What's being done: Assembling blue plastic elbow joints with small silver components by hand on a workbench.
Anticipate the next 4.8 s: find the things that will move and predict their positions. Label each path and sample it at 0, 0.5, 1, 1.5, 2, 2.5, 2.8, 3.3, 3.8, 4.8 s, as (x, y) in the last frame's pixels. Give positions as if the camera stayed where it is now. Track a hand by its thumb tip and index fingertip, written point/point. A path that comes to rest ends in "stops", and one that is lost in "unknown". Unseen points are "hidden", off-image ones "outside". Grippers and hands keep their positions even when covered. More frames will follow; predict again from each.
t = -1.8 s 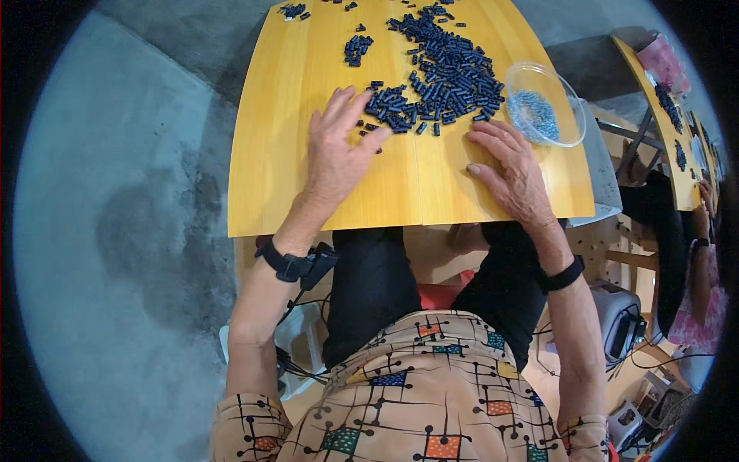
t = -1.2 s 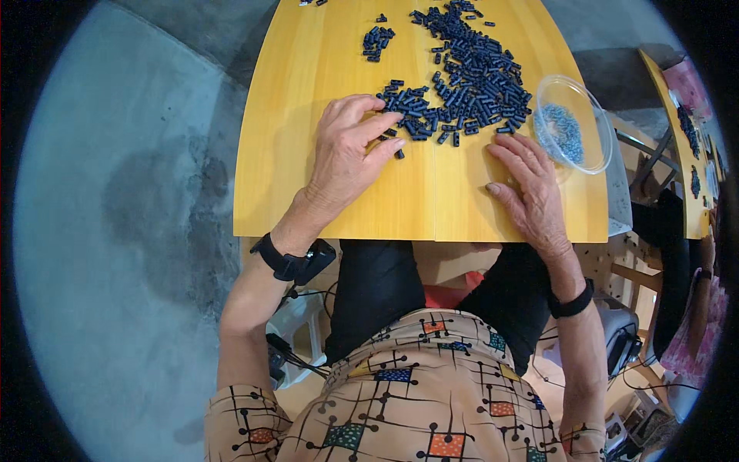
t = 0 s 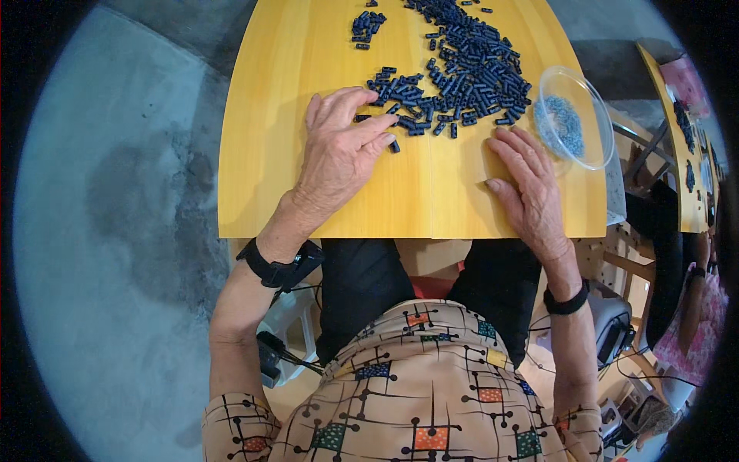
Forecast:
dark blue plastic joint piece: hidden hidden (391, 135) (398, 174) (387, 159) (376, 164) (392, 171) (441, 192) (426, 201) (426, 222)
small silver spring: hidden hidden hidden hidden hidden (571, 119) (515, 153) (466, 192) (456, 205) (438, 209)
left hand: (382, 139)/(391, 119) (378, 129)/(390, 111) (383, 153)/(393, 138) (391, 175)/(390, 168) (381, 164)/(380, 155) (369, 167)/(370, 160) (386, 175)/(389, 163) (431, 197)/(433, 186) (415, 204)/(421, 189) (413, 222)/(427, 208)
right hand: (495, 184)/(499, 144) (511, 193)/(513, 162) (510, 199)/(511, 176) (552, 121)/(544, 107) (558, 105)/(554, 102) (581, 109)/(565, 113) (524, 148)/(498, 137) (480, 183)/(457, 180) (466, 191)/(444, 188) (449, 209)/(437, 197)

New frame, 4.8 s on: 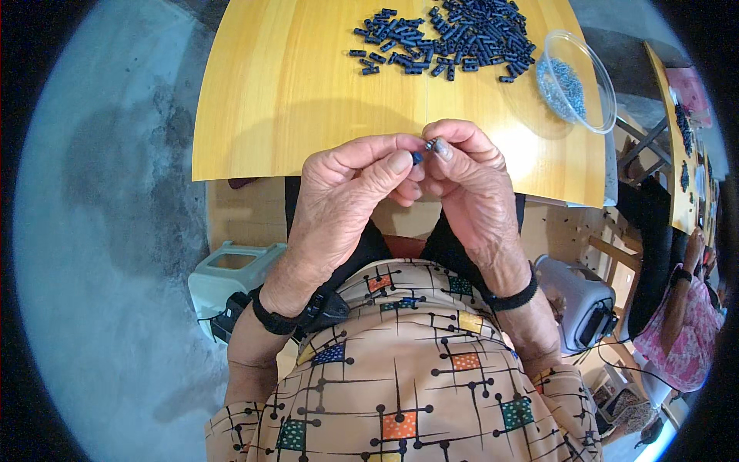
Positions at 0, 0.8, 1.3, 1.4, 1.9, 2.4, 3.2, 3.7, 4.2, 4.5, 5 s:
dark blue plastic joint piece: (416, 158) (410, 160) (425, 164) (426, 165) (419, 176) (416, 171) (412, 165) (396, 163) (379, 161) (365, 134) (371, 145)
small silver spring: (431, 146) (428, 162) (436, 163) (437, 164) (426, 176) (420, 174) hidden hidden (382, 161) (368, 133) (376, 145)
left hand: (402, 156)/(417, 145) (383, 147)/(401, 143) (397, 165)/(412, 154) (400, 166)/(414, 156) (397, 178)/(405, 162) unknown
right hand: (443, 145)/(430, 132) (438, 165)/(431, 149) (441, 165)/(437, 150) (437, 166)/(439, 149) (435, 178)/(437, 169) (426, 182)/(427, 169) (422, 157)/(412, 157) (413, 191)/(416, 190) (404, 125)/(401, 117) (411, 63)/(415, 47) (406, 63)/(412, 54)

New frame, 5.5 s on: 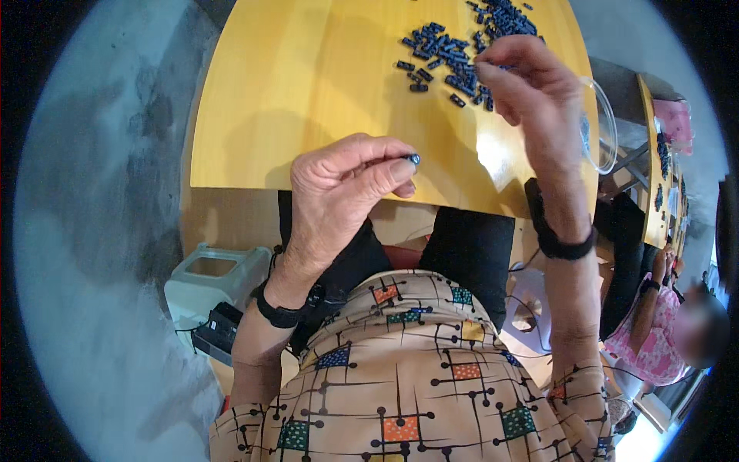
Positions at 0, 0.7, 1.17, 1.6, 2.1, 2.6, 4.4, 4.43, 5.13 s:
dark blue plastic joint piece: (412, 159) (455, 266) (465, 299) (463, 315) (459, 317) (451, 319) (443, 338) (443, 338) (453, 339)
dark blue plastic joint piece: (461, 140) (476, 268) (484, 308) (476, 316) (468, 320) (463, 319) (448, 331) (448, 332) (458, 338)
left hand: (404, 168)/(406, 151) (446, 274)/(450, 253) (459, 304)/(464, 290) (458, 321)/(462, 309) (455, 322)/(459, 312) (447, 323)/(450, 312) (436, 341)/(448, 333) (436, 341)/(448, 333) (440, 337)/(459, 339)
right hand: (485, 67)/(490, 62) (477, 272)/(478, 248) (479, 310)/(486, 294) (477, 316)/(483, 309) (472, 316)/(480, 315) (472, 315)/(461, 309) (457, 328)/(450, 325) (457, 328)/(450, 325) (465, 340)/(436, 327)

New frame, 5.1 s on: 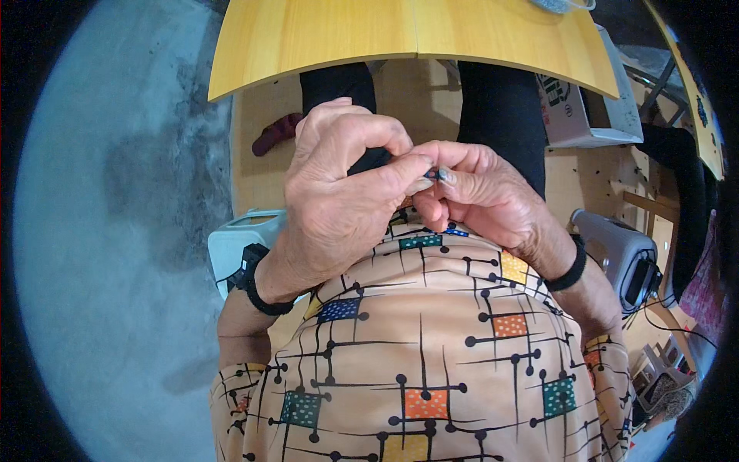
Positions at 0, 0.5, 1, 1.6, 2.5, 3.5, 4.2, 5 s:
dark blue plastic joint piece: (435, 174) (440, 174) (443, 181) (442, 180) hidden (447, 184) hidden hidden
left hand: (415, 180)/(427, 161) (417, 187)/(427, 155) (416, 192)/(430, 165) (421, 191)/(430, 166) (436, 205)/(440, 177) (429, 195)/(437, 166) (438, 200)/(440, 176) (423, 195)/(427, 184)
right hand: (444, 173)/(405, 162) (452, 169)/(421, 167) (449, 177)/(416, 173) (470, 168)/(410, 178) (453, 191)/(420, 189) (474, 175)/(414, 189) (460, 182)/(421, 199) (439, 185)/(418, 199)

